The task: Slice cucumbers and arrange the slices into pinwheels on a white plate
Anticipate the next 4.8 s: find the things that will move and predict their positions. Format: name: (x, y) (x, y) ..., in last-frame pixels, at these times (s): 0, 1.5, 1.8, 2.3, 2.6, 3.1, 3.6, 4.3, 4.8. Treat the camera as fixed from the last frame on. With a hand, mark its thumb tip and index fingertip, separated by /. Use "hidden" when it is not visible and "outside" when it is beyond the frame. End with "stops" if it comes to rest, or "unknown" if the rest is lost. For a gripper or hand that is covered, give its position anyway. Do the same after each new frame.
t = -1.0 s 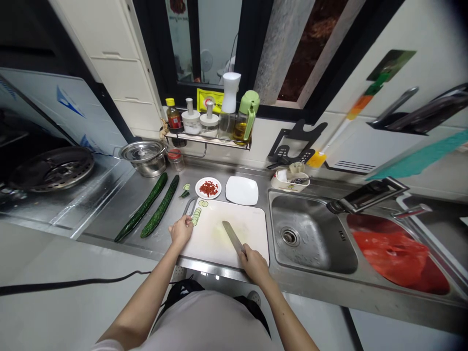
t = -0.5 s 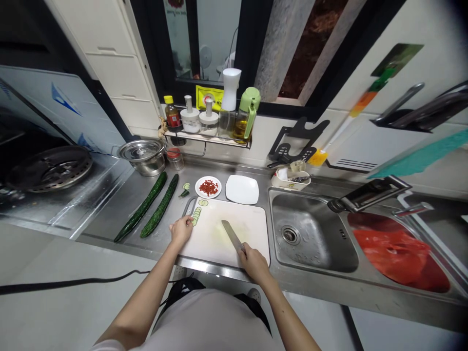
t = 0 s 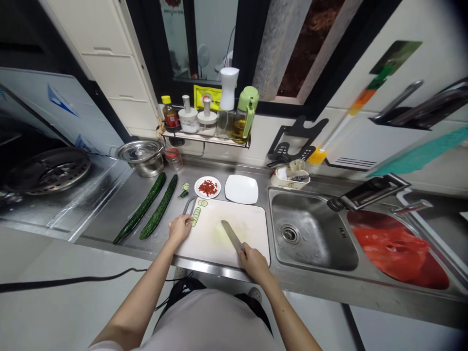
thin cucumber slice: (204, 203) (221, 227) stops
left hand: (189, 223)/(192, 220) (217, 225)/(218, 223) (213, 225)/(215, 223) stops
right hand: (242, 251)/(242, 252) (246, 253)/(246, 254) (246, 255)/(246, 255) (243, 257)/(242, 257) (246, 261)/(242, 258) (245, 259)/(240, 255) (242, 254)/(237, 251) stops

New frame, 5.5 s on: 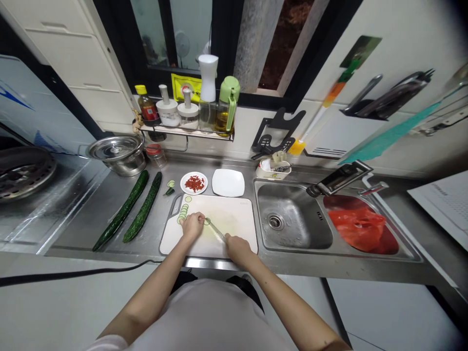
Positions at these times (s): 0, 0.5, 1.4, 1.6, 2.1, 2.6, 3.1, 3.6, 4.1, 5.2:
kitchen knife with black handle: (221, 236) (223, 238) (224, 232) (228, 231) (234, 235) (231, 234) stops
thin cucumber slice: (207, 221) (207, 221) (207, 220) (207, 221) (205, 222) (181, 223) (180, 223) hidden hidden (179, 224)
thin cucumber slice: (188, 199) (188, 199) (188, 199) (188, 199) (188, 199) (188, 199) (188, 199) (188, 199) (188, 199) (209, 222)
left hand: (201, 219)/(204, 219) (203, 221)/(204, 218) (204, 222)/(205, 218) (202, 222)/(204, 219) (203, 222)/(203, 221) (179, 222)/(179, 220) (176, 223)/(177, 221) (186, 204)/(183, 199) (188, 200)/(186, 197) (203, 220)/(205, 218)
right hand: (231, 244)/(227, 242) (234, 249)/(231, 247) (237, 237)/(232, 236) (237, 239)/(237, 240) (243, 245)/(243, 247) (239, 244)/(240, 246) stops

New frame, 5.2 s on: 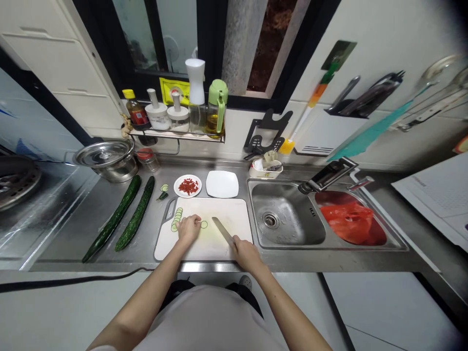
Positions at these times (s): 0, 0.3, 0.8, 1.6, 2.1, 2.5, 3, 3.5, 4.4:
kitchen knife with black handle: (225, 234) (221, 239) (220, 240) (218, 238) (218, 239) (219, 239) (218, 236) stops
right hand: (234, 244)/(234, 243) (231, 248)/(229, 248) (233, 250)/(229, 247) (230, 249)/(225, 245) (230, 249)/(224, 244) (232, 252)/(227, 247) (230, 242)/(225, 240) (232, 241)/(228, 239) (229, 245)/(228, 245)

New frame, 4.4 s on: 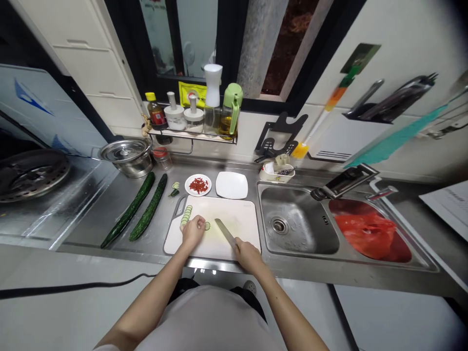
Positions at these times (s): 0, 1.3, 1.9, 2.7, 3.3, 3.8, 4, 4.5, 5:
kitchen knife with black handle: (228, 236) (252, 234) (253, 233) (254, 226) stops
white square plate: (232, 185) (232, 185) (232, 185) (232, 185) (233, 186) (232, 186) (233, 186) (234, 187) (222, 212)
thin cucumber slice: (207, 225) (182, 228) stops
left hand: (203, 224)/(204, 223) (181, 226)/(181, 222) (195, 226)/(196, 223) (214, 204)/(210, 199) (219, 194)/(218, 192) (218, 196)/(218, 192) (218, 195)/(218, 192) (217, 196)/(216, 193) (204, 225)/(202, 219)
right hand: (236, 246)/(235, 246) (254, 234)/(252, 234) (254, 234)/(257, 234) (253, 209)/(257, 208) (249, 194)/(248, 193) (249, 197)/(246, 194) (249, 197)/(247, 194) (250, 197)/(250, 195) (242, 225)/(241, 222)

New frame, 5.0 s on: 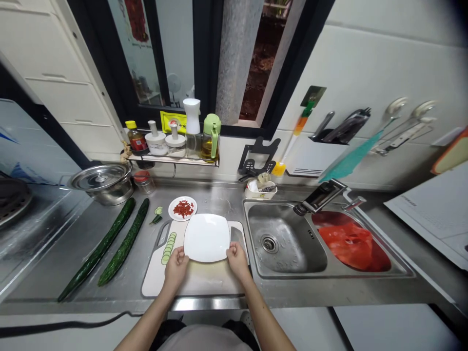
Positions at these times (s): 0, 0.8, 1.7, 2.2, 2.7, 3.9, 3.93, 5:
white square plate: (207, 238) (201, 248) stops
thin cucumber slice: (165, 261) (165, 261) (165, 261) (165, 261) (165, 258) (198, 239) stops
left hand: (188, 254)/(186, 247) (181, 268)/(180, 260) (174, 266)/(166, 256) (162, 262)/(159, 261) (166, 258)/(165, 257) (195, 238)/(197, 249) (195, 237)/(198, 248) (202, 240)/(200, 241)
right hand: (229, 250)/(228, 246) (224, 262)/(223, 257) (224, 258)/(229, 246) (226, 259)/(228, 247) (226, 258)/(226, 248) (205, 239)/(199, 239) (205, 239)/(199, 238) (203, 241)/(202, 243)

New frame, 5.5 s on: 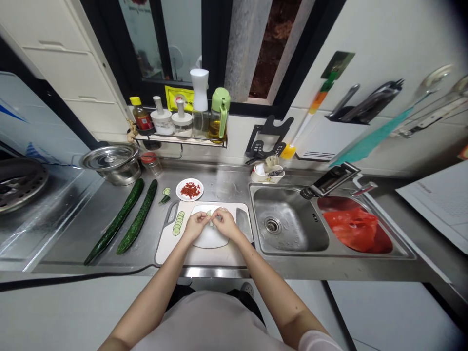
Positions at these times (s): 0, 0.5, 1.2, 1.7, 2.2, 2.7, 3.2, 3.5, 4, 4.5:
left hand: (212, 217)/(209, 218) (213, 212)/(208, 216) (207, 213)/(205, 213) (207, 212)/(208, 211) (207, 211)/(208, 210) (207, 210)/(208, 209) (206, 210)/(208, 209) (205, 211)/(207, 209) (198, 218)/(197, 217) (173, 234)/(169, 232)
right hand: (213, 218)/(212, 221) (212, 213)/(211, 216) (211, 213)/(212, 213) (212, 216)/(210, 215) (211, 215)/(210, 214) (211, 214)/(210, 213) (211, 215)/(210, 213) (212, 216)/(211, 215) (214, 218)/(212, 217) (224, 230)/(220, 228)

